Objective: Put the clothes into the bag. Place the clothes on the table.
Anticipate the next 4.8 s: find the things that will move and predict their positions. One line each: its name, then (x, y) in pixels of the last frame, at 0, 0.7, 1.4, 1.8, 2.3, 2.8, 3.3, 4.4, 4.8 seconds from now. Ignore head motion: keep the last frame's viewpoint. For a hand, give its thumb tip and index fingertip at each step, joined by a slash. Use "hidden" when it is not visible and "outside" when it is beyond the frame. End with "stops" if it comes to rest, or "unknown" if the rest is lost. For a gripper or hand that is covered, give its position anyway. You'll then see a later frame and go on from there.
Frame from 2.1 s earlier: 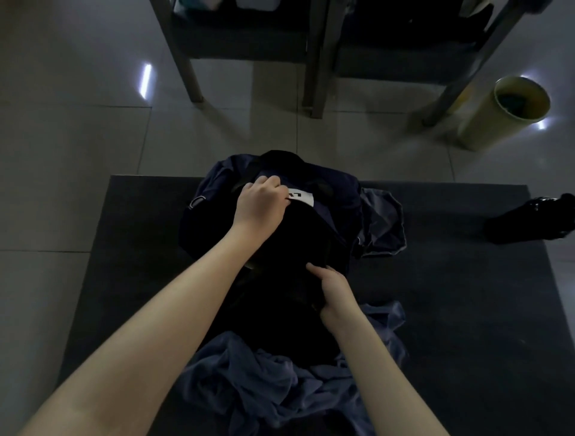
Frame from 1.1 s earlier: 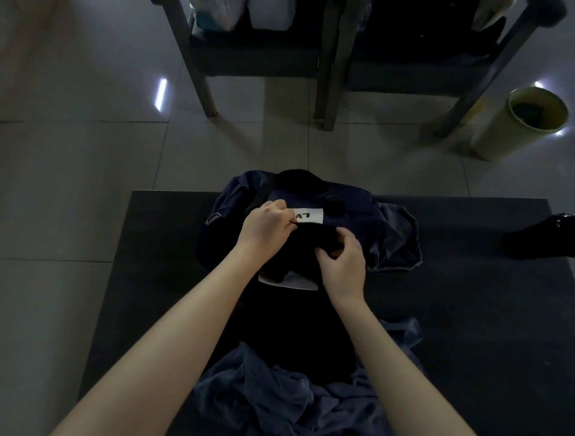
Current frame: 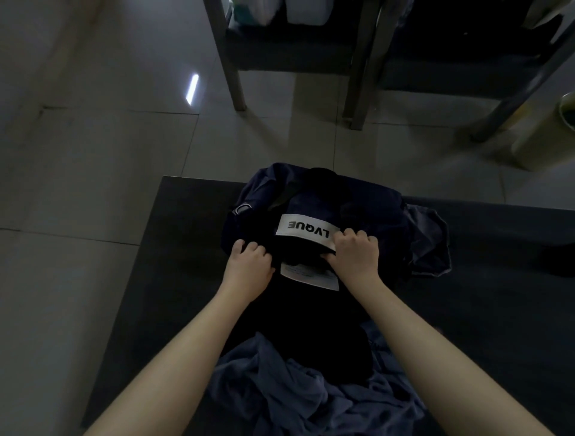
black shorts with white stripes: (314, 346) (314, 346) (314, 346) (314, 346) (316, 354) (358, 393) outside (490, 384) (481, 384)
left hand: (275, 264)/(270, 255) (261, 273)/(264, 259) (273, 255)/(276, 251) (281, 306)/(285, 291) (298, 375)/(296, 351) (310, 397)/(308, 369) (342, 410)/(330, 383) (472, 434)/(459, 397) (448, 413)/(450, 400)
right hand: (323, 249)/(339, 237) (344, 240)/(344, 244) (348, 247)/(350, 248) (355, 313)/(356, 317) (344, 358)/(339, 352) (408, 402)/(395, 387) outside (538, 431)/(532, 382) (526, 423)/(528, 388)

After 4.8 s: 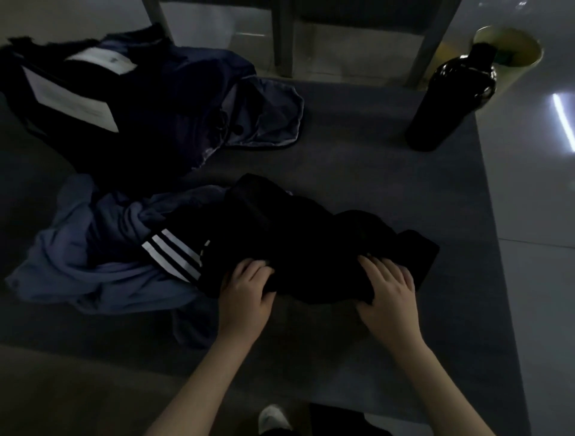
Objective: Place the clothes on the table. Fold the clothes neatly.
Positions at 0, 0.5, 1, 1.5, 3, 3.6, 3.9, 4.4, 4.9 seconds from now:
black shorts with white stripes: (296, 247) (306, 273) (324, 313) (326, 317) (377, 378) (352, 321) (330, 278) (332, 252) (355, 250)
left hand: (269, 294)/(271, 276) (273, 286)/(270, 277) (305, 316)/(296, 308) (367, 316)/(377, 247) (370, 327)/(358, 321) (242, 222)/(252, 202) (248, 173)/(240, 154) (262, 144)/(263, 139) (314, 183)/(298, 167)
right hand: (357, 303)/(360, 260) (377, 333)/(402, 294) (434, 332)/(471, 309) (451, 341)/(467, 346) (558, 354)/(534, 356) (535, 260)/(524, 268) (480, 207)/(475, 215) (440, 207)/(461, 180) (437, 202)/(445, 210)

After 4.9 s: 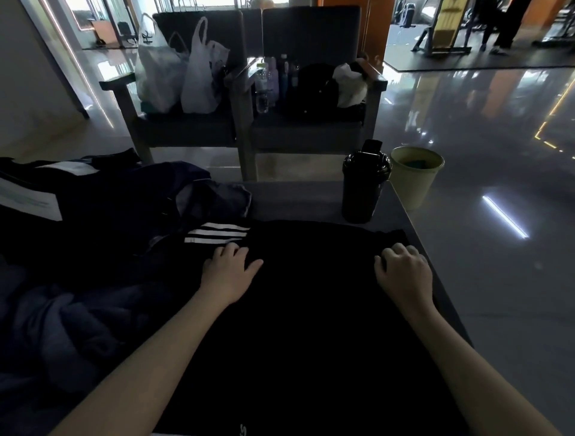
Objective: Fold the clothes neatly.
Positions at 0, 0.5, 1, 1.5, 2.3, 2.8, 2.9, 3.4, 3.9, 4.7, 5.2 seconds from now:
black shorts with white stripes: (310, 328) (306, 338) (300, 361) (304, 380) (314, 375) (308, 372) (312, 372) (298, 388) (307, 377) outside (310, 404)
left hand: (259, 258)/(245, 247) (250, 273)/(238, 256) (259, 384)/(248, 348) outside/(244, 412) (184, 347)/(180, 341) (203, 321)/(166, 315) (206, 335)/(184, 328) (136, 322)/(129, 318) outside/(247, 430) outside (78, 378)/(96, 354)
right hand: (380, 265)/(389, 271) (378, 282)/(391, 257) (435, 420)/(454, 382) outside/(469, 403) outside/(476, 400) outside/(471, 400) outside/(470, 399) outside/(470, 402) outside/(467, 402) outside outside/(528, 431)

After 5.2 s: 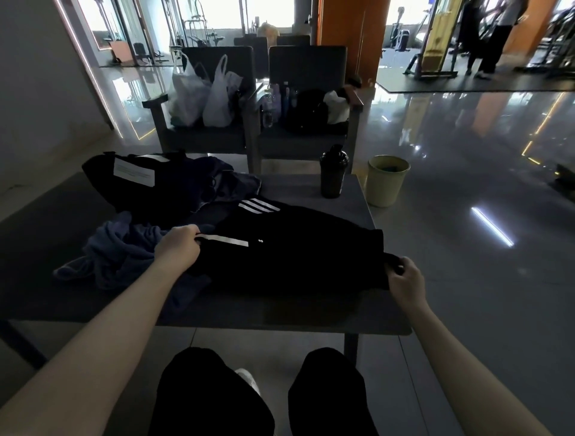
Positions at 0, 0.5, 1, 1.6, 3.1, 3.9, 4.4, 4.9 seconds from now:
black shorts with white stripes: (292, 252) (295, 234) (301, 242) (295, 259) (292, 234) (283, 274) (285, 277) (287, 277)
left hand: (194, 236)/(197, 232) (231, 181)/(225, 186) (264, 213)/(262, 212) (238, 218)/(234, 226) (213, 179)/(204, 183) (223, 250)/(209, 249) (222, 268)/(210, 265) (211, 271)/(190, 266)
right hand: (387, 265)/(388, 266) (382, 226)/(382, 229) (365, 232)/(376, 232) (367, 235)/(374, 237) (391, 227)/(391, 215) (360, 261)/(373, 254) (363, 274)/(381, 255) (357, 296)/(368, 276)

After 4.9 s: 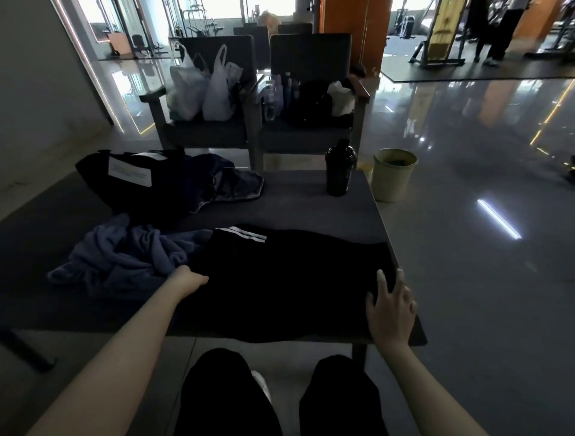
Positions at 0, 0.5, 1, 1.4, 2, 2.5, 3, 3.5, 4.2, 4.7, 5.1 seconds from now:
black shorts with white stripes: (292, 283) (290, 282) (293, 281) (289, 279) (297, 277) (302, 275) (302, 273) (300, 268) (278, 265) (271, 265) (281, 265)
left hand: (212, 278)/(189, 271) (196, 285)/(192, 279) (192, 265)/(196, 261) (235, 268)/(232, 248) (293, 283)/(282, 261) (302, 283)/(299, 261) (302, 285)/(298, 263) (302, 285)/(298, 264) (283, 278)/(277, 259) (276, 266)/(275, 260) (303, 278)/(285, 255)
right hand: (367, 304)/(379, 281) (320, 325)/(329, 296) (284, 310)/(288, 306) (296, 268)/(305, 273) (312, 294)/(325, 286) (377, 284)/(401, 279) (379, 290)/(402, 290) (372, 267)/(391, 257) (318, 257)/(323, 246) (295, 272)/(290, 264) (313, 278)/(319, 256)

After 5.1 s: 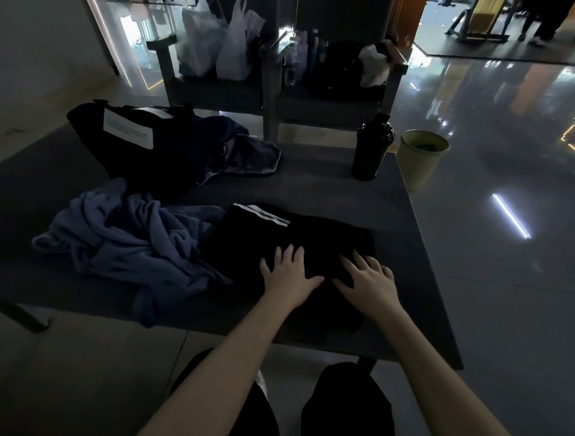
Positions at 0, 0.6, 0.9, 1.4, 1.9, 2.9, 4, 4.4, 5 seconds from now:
black shorts with white stripes: (296, 256) (345, 267) (351, 271) (345, 267) (335, 252) (335, 243) (329, 270) (327, 274) (351, 269)
left hand: (322, 275)/(302, 245) (338, 344)/(331, 288) (320, 332)/(331, 297) (303, 259)/(312, 262) (287, 221)/(303, 236) (300, 232)/(285, 196) (314, 259)/(290, 236) (308, 262)/(278, 258) (334, 271)/(322, 246)
right hand: (333, 276)/(341, 251) (368, 315)/(371, 289) (391, 336)/(384, 290) (390, 306)/(391, 282) (375, 250)/(376, 245) (377, 223)/(393, 209) (334, 279)/(348, 256) (333, 284)/(346, 262) (353, 287)/(364, 266)

